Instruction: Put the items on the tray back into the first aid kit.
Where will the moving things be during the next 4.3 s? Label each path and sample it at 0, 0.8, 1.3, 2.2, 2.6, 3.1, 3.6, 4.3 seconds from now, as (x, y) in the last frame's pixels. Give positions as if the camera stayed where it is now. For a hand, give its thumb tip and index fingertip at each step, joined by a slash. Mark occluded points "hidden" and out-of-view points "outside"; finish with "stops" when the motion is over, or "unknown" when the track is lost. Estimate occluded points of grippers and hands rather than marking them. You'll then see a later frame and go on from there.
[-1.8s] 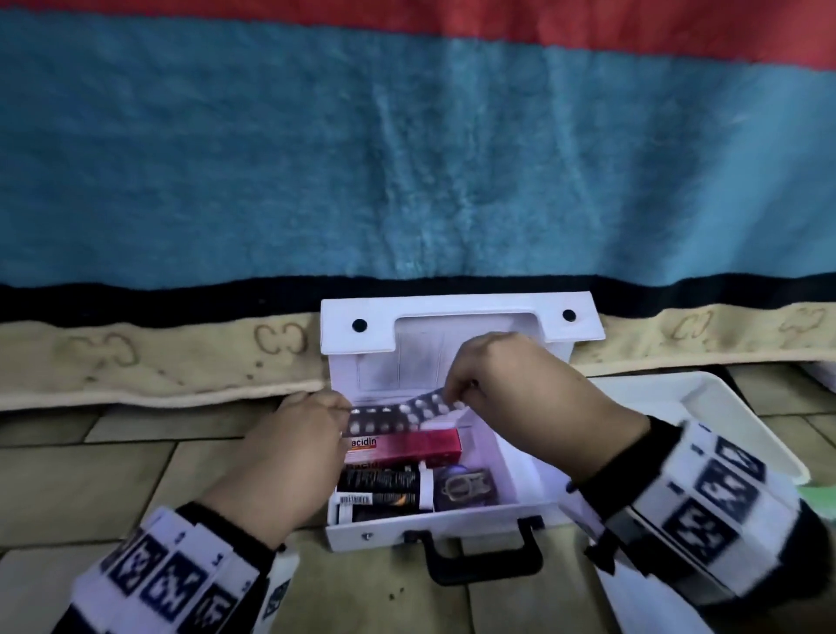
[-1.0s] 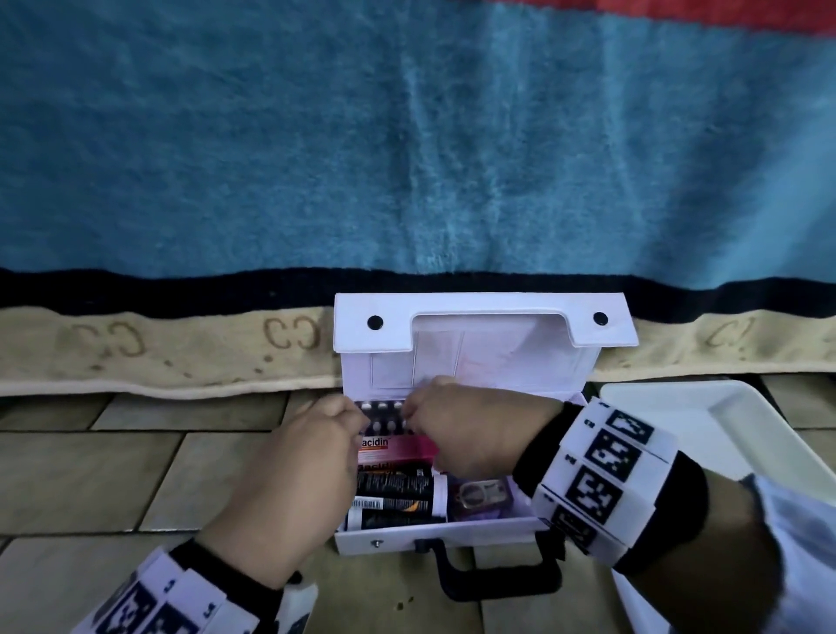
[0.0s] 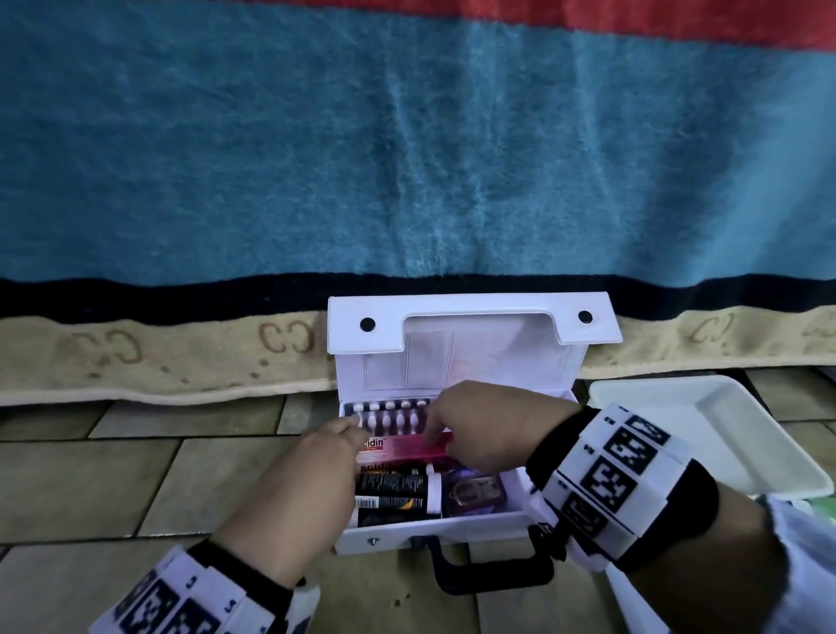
white gauze in clear wrapper: hidden outside outside (752, 611) (737, 599) (701, 521) (511, 434) (463, 445)
flat white dressing pad: hidden hidden hidden outside (822, 584) outside (690, 454) (521, 449)
left hand: (349, 450)/(383, 412) (533, 587)/(526, 554) outside/(737, 584) (750, 610)/(764, 545) (753, 604)/(750, 534) (709, 533)/(720, 470) (498, 426)/(506, 391) (446, 417)/(458, 384)
right hand: (456, 437)/(437, 448) (775, 547)/(745, 509) outside outside/(833, 601) outside/(775, 617) outside/(825, 573) (706, 445)/(668, 439) (555, 453)/(527, 457)

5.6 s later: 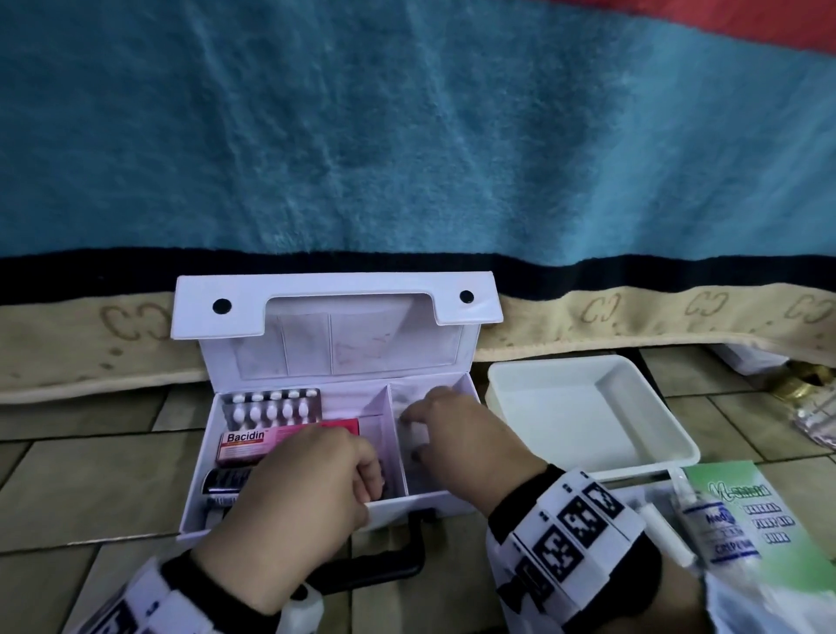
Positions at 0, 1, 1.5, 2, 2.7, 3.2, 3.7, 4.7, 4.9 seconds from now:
crepe bandage roll with blue label: (713, 528) (713, 528) (716, 529) (725, 510) (438, 452) (434, 469) stops
long white gauze roll: outside outside outside outside outside outside outside (424, 435) (417, 447)
left hand: (364, 504)/(371, 506) (356, 492)/(370, 499) (371, 498)/(372, 502) (370, 495)/(376, 507) (358, 484)/(371, 497) (357, 487)/(372, 497) (361, 487)/(372, 498) (358, 478)/(369, 496) (356, 479)/(369, 490)
right hand: (420, 440)/(401, 418) (670, 433)/(641, 411) (729, 573)/(743, 531) (743, 541)/(772, 514) (450, 463)/(433, 419) (448, 457)/(431, 455) (556, 412)/(554, 401) (458, 427)/(431, 413) (455, 432)/(428, 424)

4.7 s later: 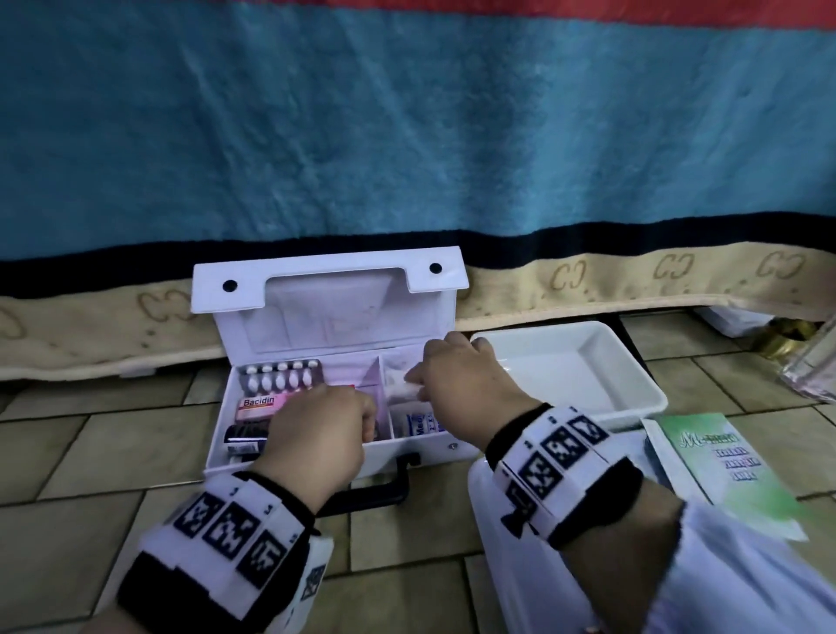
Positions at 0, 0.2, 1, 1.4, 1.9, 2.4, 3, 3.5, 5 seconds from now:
long white gauze roll: (408, 392) (405, 405) (420, 403) stops
short white gauze roll: hidden hidden (617, 458) (494, 399) (457, 413) stops
small clear plastic packet: hidden hidden hidden hidden hidden hidden (743, 543) (736, 523) (408, 370)
left hand: (350, 428)/(357, 437) (349, 429)/(357, 434) (351, 434)/(360, 439) (349, 431)/(360, 436) (349, 434)/(358, 438) (357, 448)/(361, 441) (333, 474)/(365, 452) (336, 478)/(355, 455) (347, 437)/(358, 438)
right hand: (436, 383)/(415, 375) (437, 391)/(415, 387) (634, 484)/(630, 469) (492, 410)/(492, 377) (461, 403)/(464, 398) (501, 381)/(511, 367) (747, 557)/(771, 525) (754, 545)/(757, 498) (456, 369)/(412, 365)

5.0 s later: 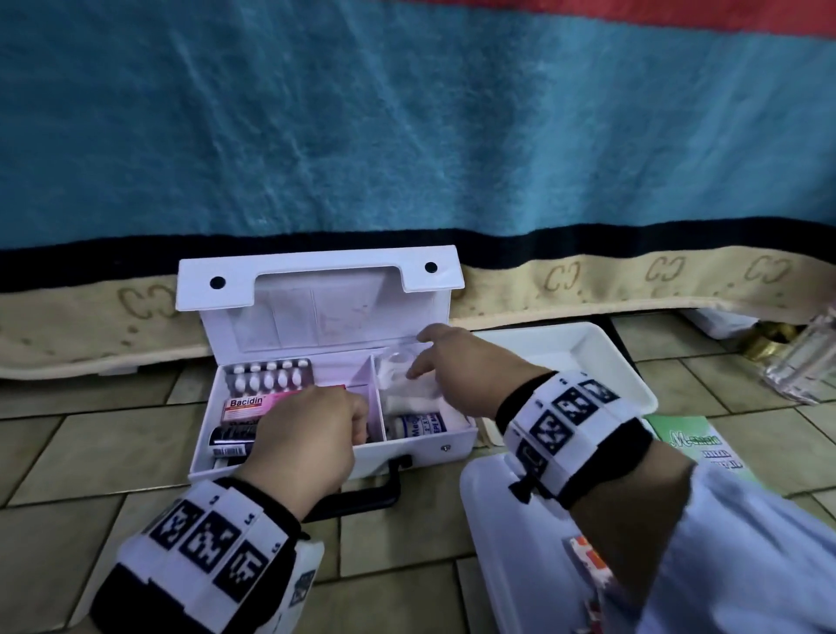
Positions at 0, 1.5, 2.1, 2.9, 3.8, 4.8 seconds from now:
green first aid guide booklet: (699, 447) (792, 422) (388, 373) (290, 184) (268, 289) (258, 319)
white printed paper sheet: hidden (727, 463) (339, 419) (259, 390) (251, 400) (264, 395)
left hand: (340, 439)/(351, 440) (344, 448)/(358, 453) (318, 447)/(325, 401) (184, 333)/(212, 331) (177, 343)/(208, 347) (200, 342)/(208, 354)
right hand: (451, 370)/(406, 365) (821, 476)/(835, 476) (436, 396)/(420, 386) (320, 217)/(315, 210) (302, 270)/(284, 254) (283, 289)/(252, 289)

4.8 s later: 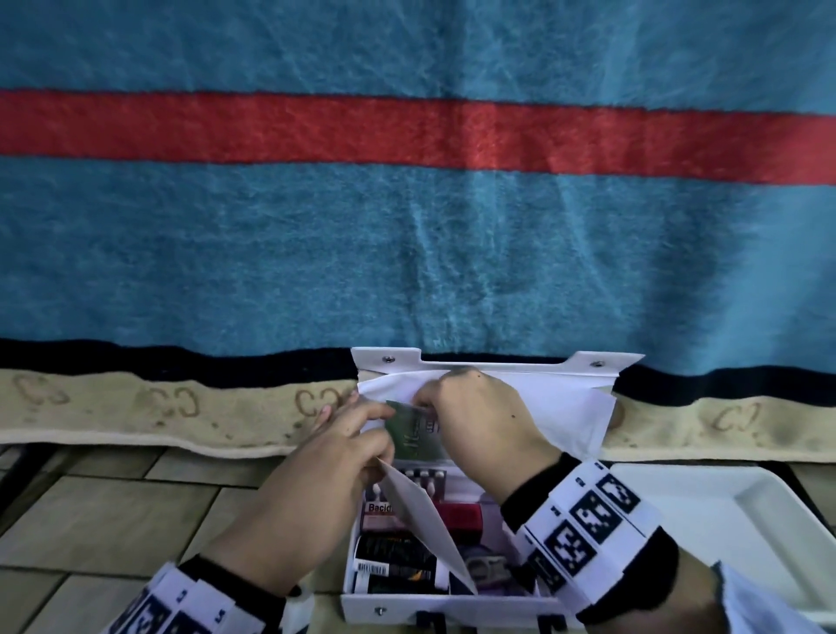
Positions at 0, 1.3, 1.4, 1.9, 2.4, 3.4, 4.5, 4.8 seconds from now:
green first aid guide booklet: (415, 433) (441, 437) stops
white printed paper sheet: (426, 523) (554, 405) (519, 420) (520, 403) (520, 433) (535, 431) stops
left hand: (369, 454)/(384, 475) (396, 442)/(421, 385) (397, 439)/(423, 384) (388, 444)/(421, 380) (380, 451)/(419, 390) (468, 518)/(471, 417) (535, 602)/(560, 614) (534, 608)/(549, 615)
right hand: (444, 406)/(412, 400) (597, 363)/(550, 366) (547, 386)/(527, 410) (574, 384)/(541, 384) (517, 392)/(508, 396) (766, 506)/(743, 483) outside outside

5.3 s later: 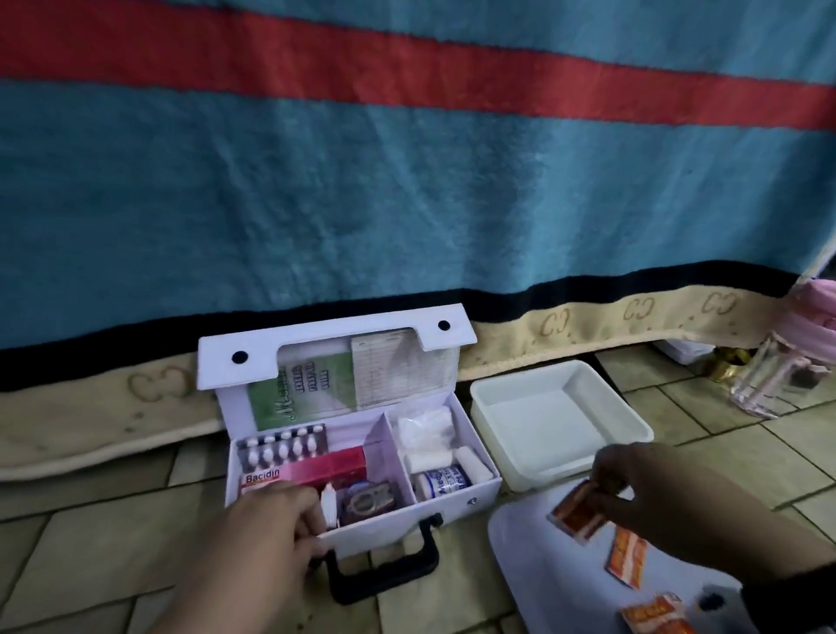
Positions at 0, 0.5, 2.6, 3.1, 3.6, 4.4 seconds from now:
small bunch of orange plasters: (579, 510) (383, 332) hidden (351, 378) stops
orange plaster strip pair: (627, 556) hidden (623, 550) (621, 550) (454, 426) (375, 347)
left hand: (330, 543)/(317, 549) (324, 527)/(308, 536) unknown
right hand: (581, 492)/(586, 498) (390, 323)/(389, 330) (613, 539)/(606, 507) (611, 545)/(615, 531) (462, 411)/(447, 407) (378, 338)/(357, 334)

